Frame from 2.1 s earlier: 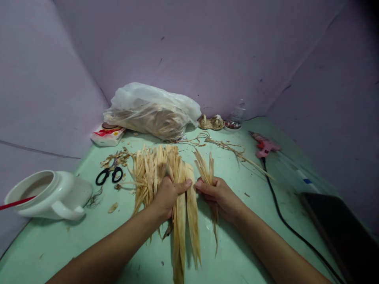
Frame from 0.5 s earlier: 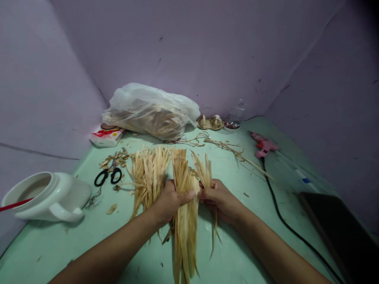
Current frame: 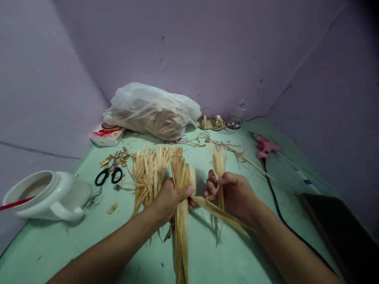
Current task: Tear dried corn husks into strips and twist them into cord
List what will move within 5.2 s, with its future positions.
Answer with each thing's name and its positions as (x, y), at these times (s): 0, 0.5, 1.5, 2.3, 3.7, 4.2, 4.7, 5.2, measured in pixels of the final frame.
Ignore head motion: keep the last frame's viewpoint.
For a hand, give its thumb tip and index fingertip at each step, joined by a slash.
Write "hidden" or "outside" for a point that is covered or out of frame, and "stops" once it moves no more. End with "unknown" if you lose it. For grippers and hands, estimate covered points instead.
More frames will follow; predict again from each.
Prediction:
bunch of thin corn husk strips: (220, 183) (279, 168) (214, 189) (219, 190) (250, 172) (241, 179) (215, 189) (215, 189)
right hand: (220, 183)/(216, 182) (287, 156)/(285, 166) (195, 192)/(203, 195) (202, 198)/(206, 200) (254, 171)/(252, 169) (228, 174)/(234, 178) (197, 191)/(203, 191) (197, 191)/(204, 193)

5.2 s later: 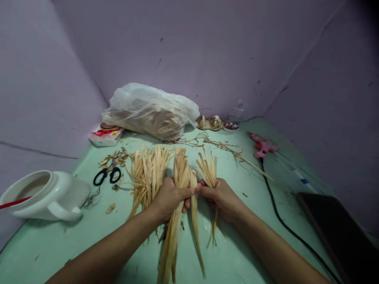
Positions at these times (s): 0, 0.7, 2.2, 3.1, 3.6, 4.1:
left hand: (199, 189)/(193, 193) (196, 195)/(192, 201) (197, 188)/(193, 195) (195, 185)/(188, 187) (195, 187)/(190, 193) (197, 191)/(192, 194)
right hand: (194, 191)/(202, 192) (192, 194)/(201, 198) (196, 183)/(201, 184) (200, 181)/(211, 187) (195, 184)/(205, 189) (194, 188)/(199, 190)

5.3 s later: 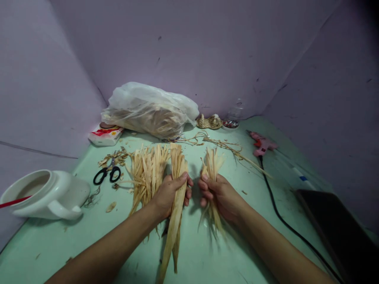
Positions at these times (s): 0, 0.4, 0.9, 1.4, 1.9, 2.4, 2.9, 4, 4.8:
bunch of thin corn husk strips: (212, 185) (207, 194) (214, 187) (213, 188) (212, 187) (211, 189) (212, 190) (211, 188) (214, 190)
left hand: (188, 173)/(191, 183) (194, 176)/(193, 184) (195, 183)/(192, 184) (195, 186)/(191, 187) (197, 186)/(193, 189) (196, 188)/(192, 193) (200, 192)/(197, 194) (199, 190)/(194, 191) (198, 192)/(189, 196)
right hand: (199, 174)/(203, 185) (185, 191)/(193, 197) (196, 180)/(202, 181) (194, 183)/(200, 183) (193, 186)/(201, 181) (193, 193)/(205, 188) (196, 199)/(201, 192) (204, 198)/(203, 187) unknown

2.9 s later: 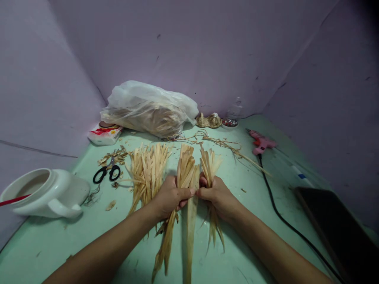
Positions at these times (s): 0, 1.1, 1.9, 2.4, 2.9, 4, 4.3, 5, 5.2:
bunch of thin corn husk strips: (211, 188) (210, 186) (213, 188) (215, 190) (211, 187) (251, 172) (265, 167) (213, 189) (214, 189)
left hand: (199, 190)/(196, 192) (198, 188)/(193, 189) (197, 190)/(188, 194) (194, 183)/(189, 184) (199, 185)/(191, 190) (197, 186)/(188, 190) (197, 185)/(188, 189) (202, 195)/(191, 186) (199, 192)/(191, 185)
right hand: (195, 196)/(200, 190) (203, 196)/(202, 185) unknown

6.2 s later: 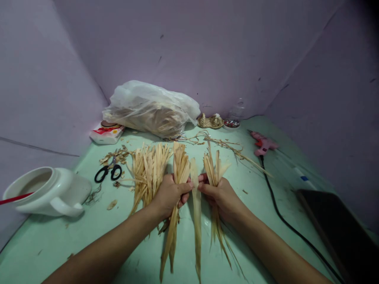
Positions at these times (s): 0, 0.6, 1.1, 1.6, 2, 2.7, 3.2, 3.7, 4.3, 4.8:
bunch of wide dried corn husks: (178, 197) (179, 198) (181, 201) (178, 198) (172, 195) (178, 198) (179, 196) (186, 199) stops
bunch of thin corn husk strips: (214, 188) (214, 189) (212, 192) (213, 190) (227, 182) (216, 190) (217, 189) (214, 191) (215, 190) (215, 188)
left hand: (197, 183)/(190, 187) (197, 189)/(190, 192) (197, 194)/(193, 198) (196, 187)/(194, 190) (187, 179)/(181, 180) (197, 182)/(191, 185) (188, 171)/(197, 173) (198, 177)/(198, 182) (199, 182)/(196, 176) (196, 180)/(195, 174)
right hand: (195, 186)/(197, 183) (196, 188)/(201, 191) (197, 194)/(202, 196) (206, 187)/(203, 188) (220, 169)/(219, 169) (205, 189)/(199, 191) (199, 180)/(201, 181) (194, 187)/(199, 187) (199, 183)/(206, 186) (197, 180)/(205, 183)

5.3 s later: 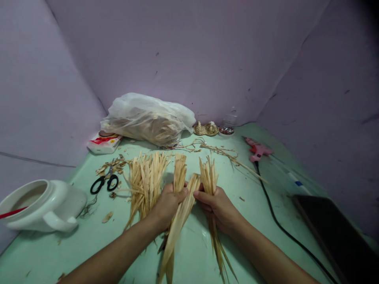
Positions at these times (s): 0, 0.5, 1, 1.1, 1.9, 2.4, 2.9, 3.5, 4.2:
bunch of thin corn husk strips: (211, 197) (211, 197) (212, 197) (213, 196) (212, 198) (209, 201) (252, 177) (209, 200) (214, 192)
left hand: (193, 188)/(193, 187) (197, 193)/(192, 184) (190, 188)/(187, 180) (191, 188)/(187, 180) (190, 188)/(187, 179) (194, 193)/(190, 185) (189, 187)/(181, 186) (192, 190)/(189, 184) (193, 191)/(187, 195)
right hand: (193, 192)/(201, 195) (195, 196)/(201, 198) (195, 192)/(196, 189) (196, 193)/(196, 189) (195, 195)/(198, 193) (195, 201)/(197, 201) (245, 170)/(248, 171) (188, 198)/(198, 202) (211, 192)/(207, 193)

